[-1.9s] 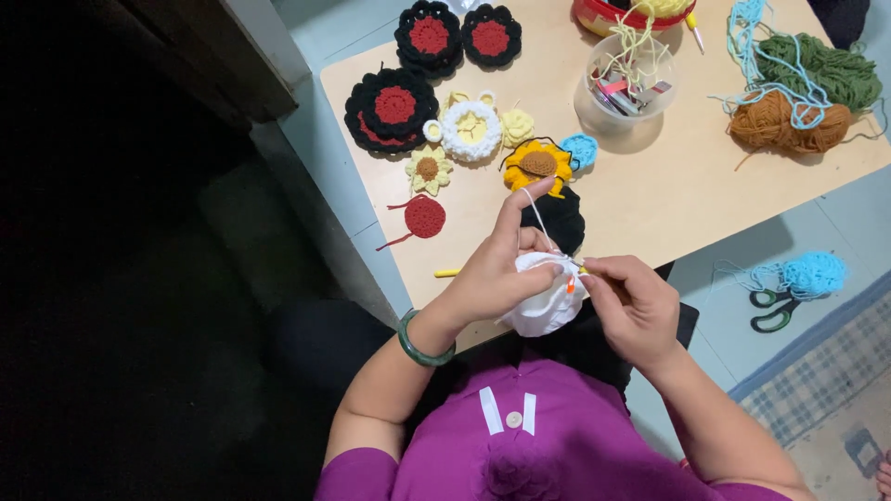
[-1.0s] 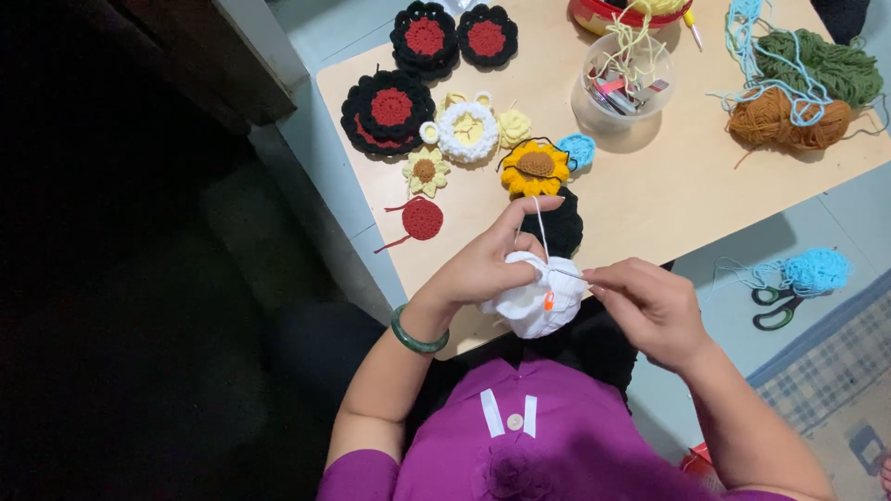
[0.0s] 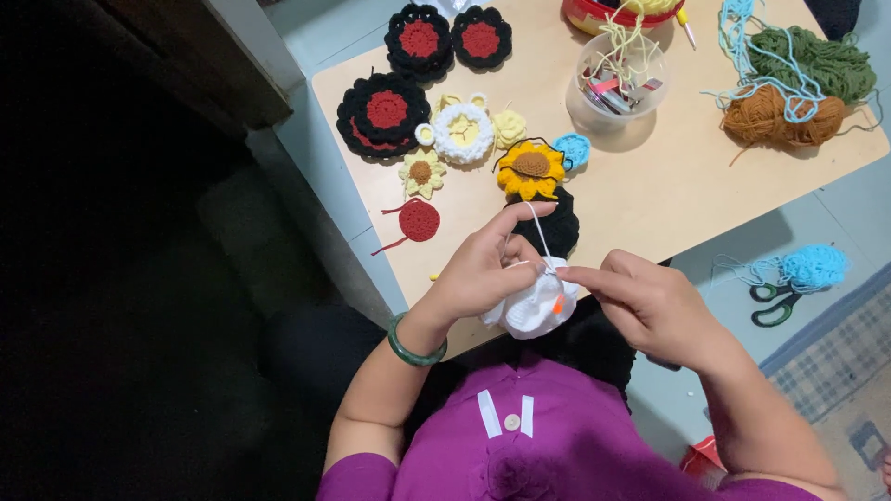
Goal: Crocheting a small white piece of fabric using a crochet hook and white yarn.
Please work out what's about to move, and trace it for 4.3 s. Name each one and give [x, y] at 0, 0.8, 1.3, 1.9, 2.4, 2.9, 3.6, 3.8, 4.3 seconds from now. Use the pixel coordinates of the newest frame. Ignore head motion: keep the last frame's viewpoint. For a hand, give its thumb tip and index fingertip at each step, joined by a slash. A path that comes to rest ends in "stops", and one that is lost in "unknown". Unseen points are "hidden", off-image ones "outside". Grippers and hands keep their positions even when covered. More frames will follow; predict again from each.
white crochet piece: [537, 294] [542, 270] [538, 283] [537, 287] [540, 287] [535, 288] stops
yellow-handled crochet hook: [579, 280] [566, 259] [590, 264] [570, 269] [575, 261] [580, 269] [582, 281] stops
left hand: [537, 272]/[551, 211] [549, 253]/[522, 184] [540, 260]/[520, 178] [544, 265]/[557, 196] [552, 269]/[547, 186] [538, 279]/[549, 198] [552, 289]/[568, 220] [552, 273]/[559, 210] [539, 269]/[553, 215]
right hand: [604, 284]/[566, 272] [573, 264]/[563, 235] [595, 271]/[560, 243] [573, 274]/[554, 252] [573, 270]/[583, 248] [587, 273]/[579, 266] [587, 287]/[572, 261] [589, 279]/[570, 256] [602, 282]/[566, 267]

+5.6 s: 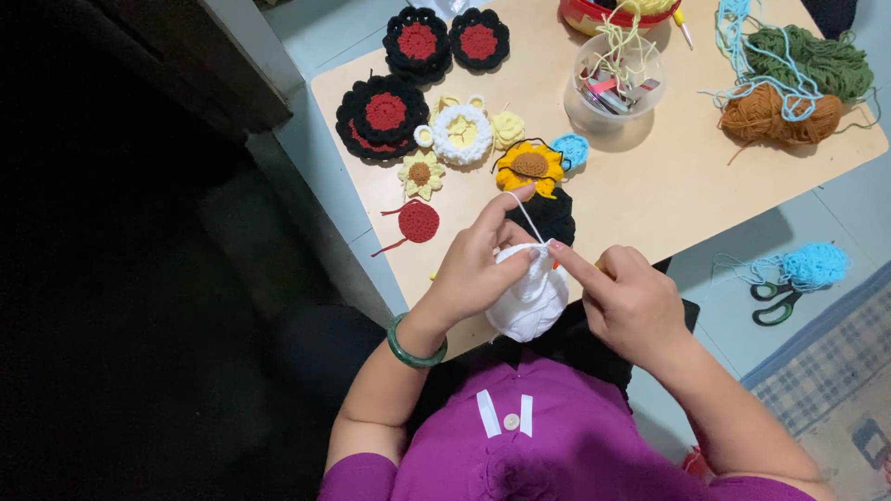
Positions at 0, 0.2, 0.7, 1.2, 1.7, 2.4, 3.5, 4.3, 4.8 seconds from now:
white crochet piece: [530, 283] [533, 284] [536, 288] [537, 283] [530, 289] [537, 289] [538, 289] [529, 258] [523, 265]
yellow-handled crochet hook: [588, 264] [579, 266] [572, 268] [576, 262] [582, 272] [585, 272] [595, 272] [554, 249] [571, 256]
left hand: [531, 257]/[531, 187] [534, 258]/[540, 193] [545, 263]/[568, 207] [548, 265]/[543, 192] [534, 276]/[551, 211] [550, 268]/[558, 212] [540, 259]/[554, 218] [533, 244]/[494, 173] [524, 243]/[517, 173]
right hand: [595, 273]/[552, 245] [593, 277]/[557, 248] [576, 269]/[553, 240] [580, 265]/[576, 254] [594, 275]/[585, 274] [590, 279]/[570, 255] [607, 283]/[564, 262] [558, 246]/[545, 225] [587, 269]/[550, 239]

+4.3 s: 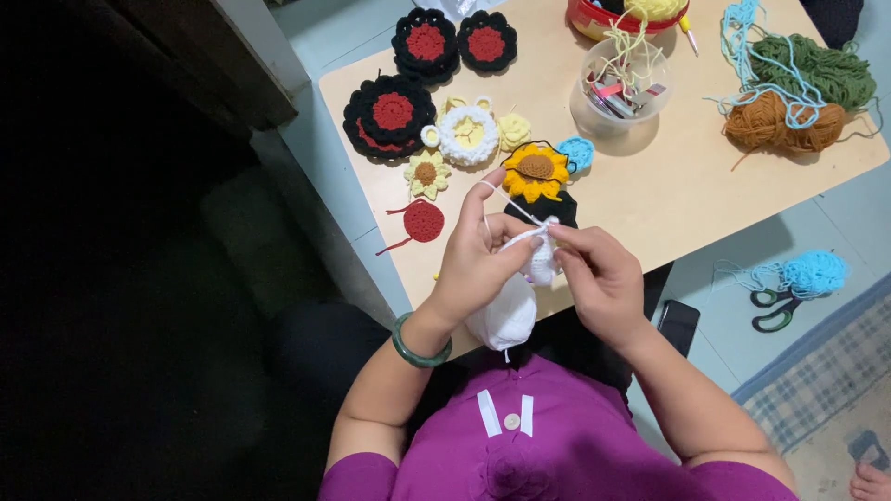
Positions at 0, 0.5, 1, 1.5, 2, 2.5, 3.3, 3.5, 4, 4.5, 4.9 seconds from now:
white crochet piece: [533, 259] [528, 266] [536, 265] [530, 277] [523, 291] [542, 285] [532, 283] [536, 277] [541, 243] [549, 249] [542, 272]
yellow-handled crochet hook: [558, 250] [575, 257] [572, 259] [574, 260] [585, 279] [587, 273] [586, 273] [585, 265] [576, 254] [573, 257] [598, 268]
left hand: [537, 244]/[500, 174] [528, 243]/[523, 174] [552, 253]/[561, 194] [544, 269]/[543, 191] [539, 284]/[561, 221] [554, 270]/[559, 212] [542, 266]/[555, 212] [547, 259]/[557, 209] [547, 248]/[561, 216] [558, 259]/[521, 191] [546, 259]/[527, 188]
right hand: [562, 248]/[550, 226] [590, 271]/[554, 240] [579, 262]/[566, 243] [576, 269]/[573, 256] [600, 282]/[588, 278] [586, 275]/[567, 251] [603, 286]/[566, 262] [602, 281]/[567, 251] [587, 270]/[563, 240] [576, 262]/[568, 235] [597, 275]/[565, 248]

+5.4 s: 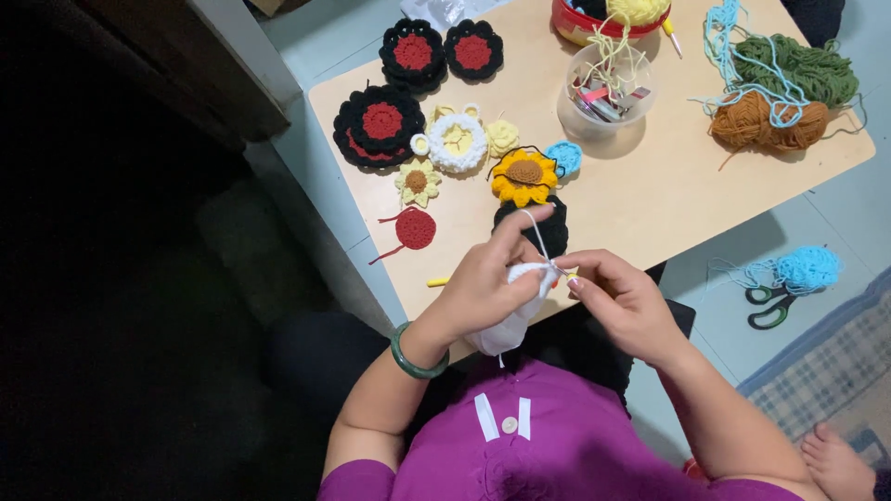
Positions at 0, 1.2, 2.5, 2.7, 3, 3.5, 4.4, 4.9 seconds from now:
left hand: [539, 278]/[549, 208] [531, 288]/[553, 228] [537, 272]/[552, 224] [537, 270]/[551, 221] [539, 264]/[561, 224] [536, 261]/[510, 191] [546, 269]/[561, 221] [547, 279]/[550, 205]
right hand: [572, 281]/[550, 256] [589, 285]/[584, 282] [608, 283]/[570, 272] [606, 286]/[567, 268] [590, 284]/[558, 260] [565, 264]/[554, 244] [575, 274]/[556, 253] [572, 275]/[569, 264]

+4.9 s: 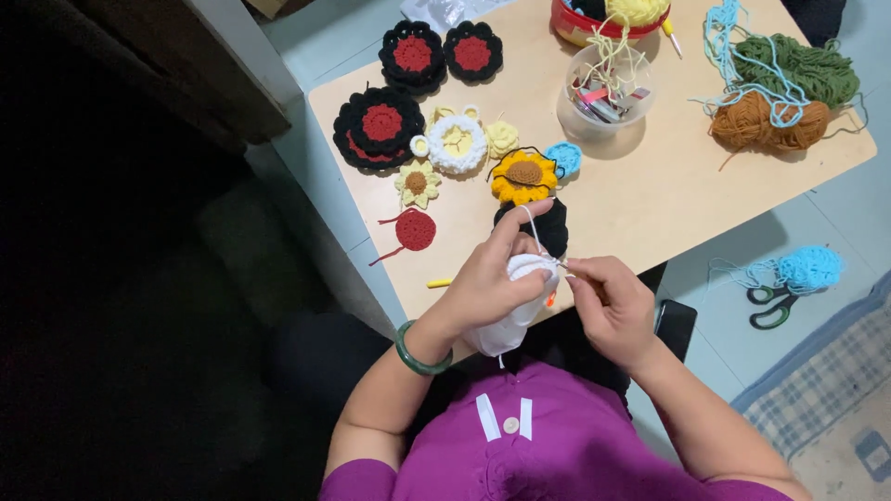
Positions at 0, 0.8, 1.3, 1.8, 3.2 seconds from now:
white crochet piece: [528, 285] [515, 304] [539, 286] [538, 296] [534, 252]
yellow-handled crochet hook: [569, 270] [587, 294] [578, 277] [579, 278] [559, 259]
left hand: [546, 279]/[548, 205] [533, 296]/[566, 243] [547, 273]/[556, 221] [536, 270]/[545, 219] [543, 254]/[509, 193]
right hand: [571, 275]/[568, 264] [595, 295]/[584, 286] [583, 282]/[565, 259] [582, 279]/[559, 259] [560, 265]/[554, 241]

